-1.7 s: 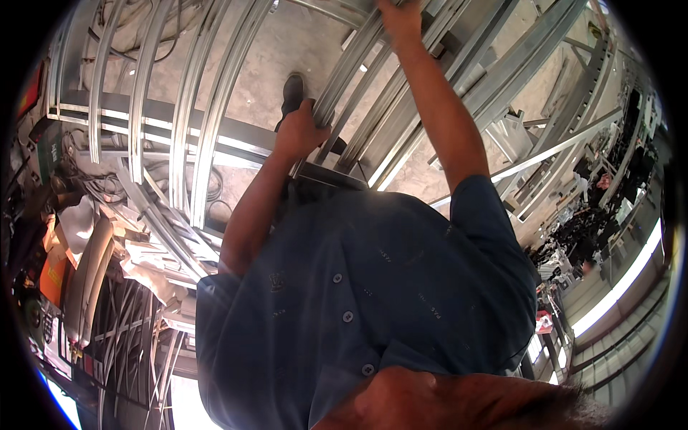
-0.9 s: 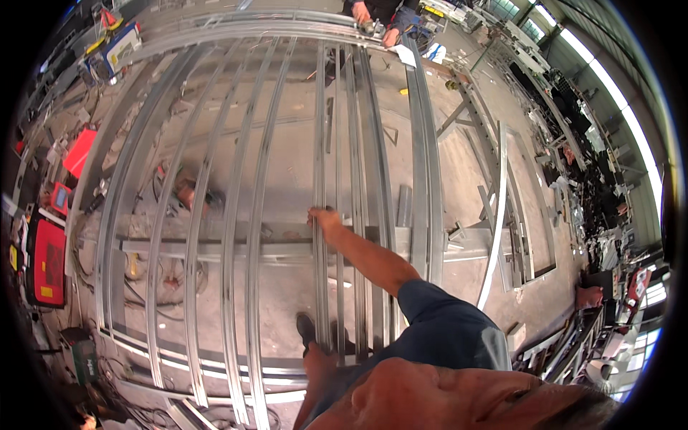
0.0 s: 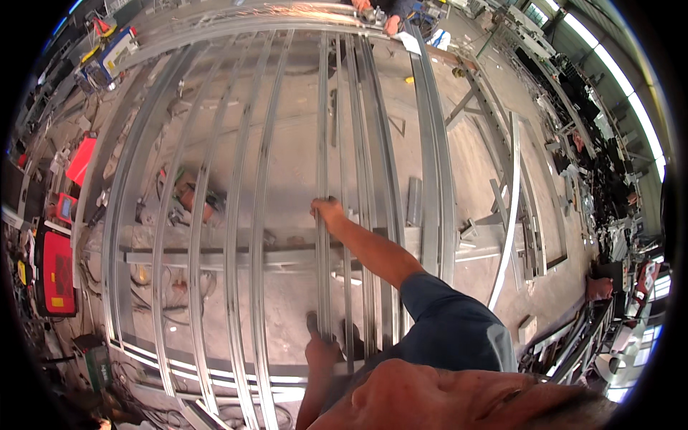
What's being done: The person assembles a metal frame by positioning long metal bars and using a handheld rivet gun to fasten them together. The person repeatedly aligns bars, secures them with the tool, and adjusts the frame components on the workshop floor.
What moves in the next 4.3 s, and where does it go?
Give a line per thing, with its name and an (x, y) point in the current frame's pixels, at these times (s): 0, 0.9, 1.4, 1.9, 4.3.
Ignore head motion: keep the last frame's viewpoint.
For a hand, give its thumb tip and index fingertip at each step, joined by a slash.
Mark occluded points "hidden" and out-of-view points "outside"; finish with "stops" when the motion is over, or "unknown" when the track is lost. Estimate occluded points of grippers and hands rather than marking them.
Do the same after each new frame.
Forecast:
long galvanized metal bar: (323, 172) (328, 207) (328, 208) (328, 208) hidden
left hand: (335, 342)/(318, 334) (335, 341)/(316, 329) (266, 405)/(253, 397) (287, 411)/(262, 399) (81, 354)/(83, 348)
right hand: (314, 202)/(316, 202) (325, 245)/(331, 237) (300, 286)/(301, 273) (270, 309)/(271, 289) (73, 325)/(74, 318)

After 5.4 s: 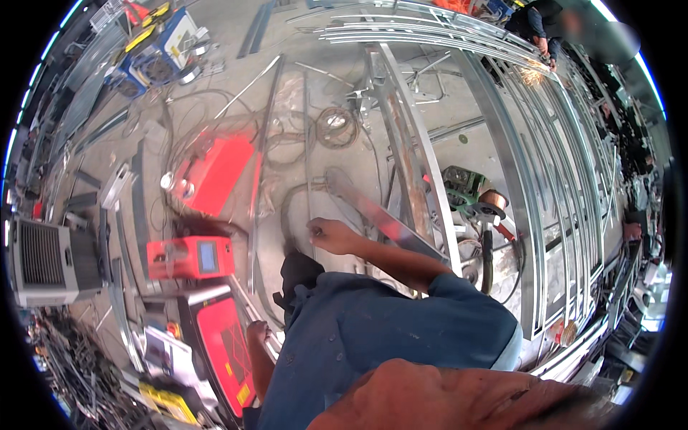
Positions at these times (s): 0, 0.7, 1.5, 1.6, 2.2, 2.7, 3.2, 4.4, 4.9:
long galvanized metal bar: (554, 183) (554, 183) (554, 183) (554, 183) (554, 183) (554, 183) (554, 183) (516, 98) (513, 94)
left hand: (264, 321)/(265, 320) (224, 116)/(224, 116) (225, 52)/(225, 52) (233, 35)/(233, 35) outside outside/(420, 2) (466, 21)/(464, 31) (462, 35)/(461, 40) (464, 35)/(463, 40)
right hand: (312, 240)/(310, 226) (280, 85)/(287, 85) outside outside outside outside (463, 3)/(466, 9) (480, 87)/(483, 89) (478, 82)/(481, 84)

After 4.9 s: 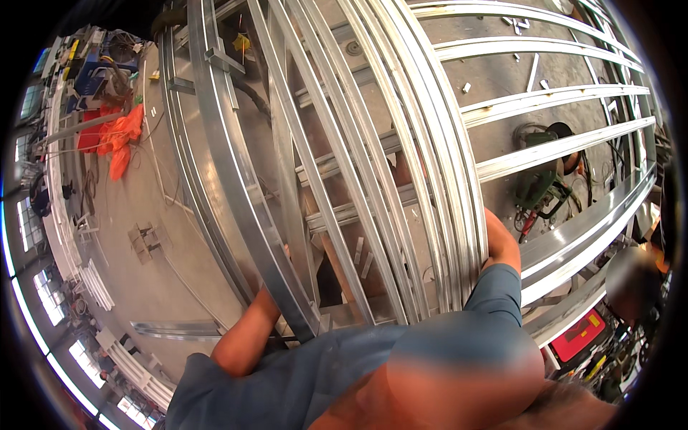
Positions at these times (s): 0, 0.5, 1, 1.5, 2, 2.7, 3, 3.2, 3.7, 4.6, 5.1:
long galvanized metal bar: (511, 162) (511, 162) (515, 171) (517, 170) (521, 182) (571, 154) stops
long galvanized metal bar: (498, 109) (501, 118) (543, 93) stops
long galvanized metal bar: (471, 48) (471, 48) (471, 48) (471, 48) (471, 48) (471, 48) (504, 44) (496, 47) (496, 39) (511, 36) (511, 36)
long galvanized metal bar: (451, 10) (451, 10) (451, 10) (451, 10) (451, 10) (451, 10) (451, 10) (451, 10) (451, 10) (486, 9) (479, 8)
left hand: (295, 234)/(311, 231) (288, 246)/(302, 240) (291, 245)/(307, 240) (293, 244)/(310, 240) (292, 244)/(309, 241) (289, 250)/(300, 247) (298, 246)/(292, 240) (292, 246)/(296, 239) (284, 243)/(298, 235) (297, 253)/(318, 247) (298, 250)/(317, 241)
right hand: (438, 181)/(427, 163) (430, 186)/(419, 169) (429, 197)/(419, 180) (432, 203)/(423, 186) (432, 226)/(423, 209) (543, 142)/(533, 141) (466, 41)/(467, 56) (472, 47)/(467, 53) (475, 44)/(464, 47) (450, 8)/(453, 14) (456, 12)/(451, 18)

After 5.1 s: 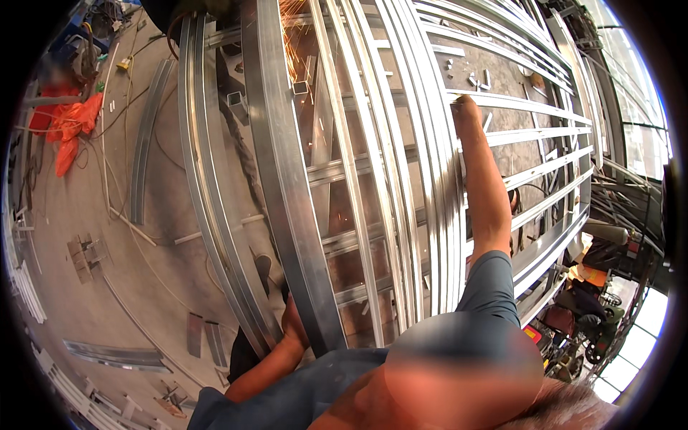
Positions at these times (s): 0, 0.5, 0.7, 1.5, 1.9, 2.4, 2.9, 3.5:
long galvanized metal bar: (520, 219) (520, 219) (520, 219) (520, 219) (520, 219) (485, 238) stops
long galvanized metal bar: (516, 180) (516, 180) (516, 180) (480, 206) (479, 210) (491, 218) stops
left hand: (298, 294)/(317, 285) (294, 293)/(313, 284) (320, 312)/(320, 297) (324, 300)/(339, 302) (336, 298)/(350, 303) (339, 320)/(340, 324) (348, 327)/(357, 323) (352, 328)/(360, 327)
right hand: (460, 97)/(452, 98) (442, 105)/(439, 107) (476, 136)/(474, 131) (373, 348)/(373, 339) (367, 349)/(366, 341) (360, 353)/(361, 346) stops

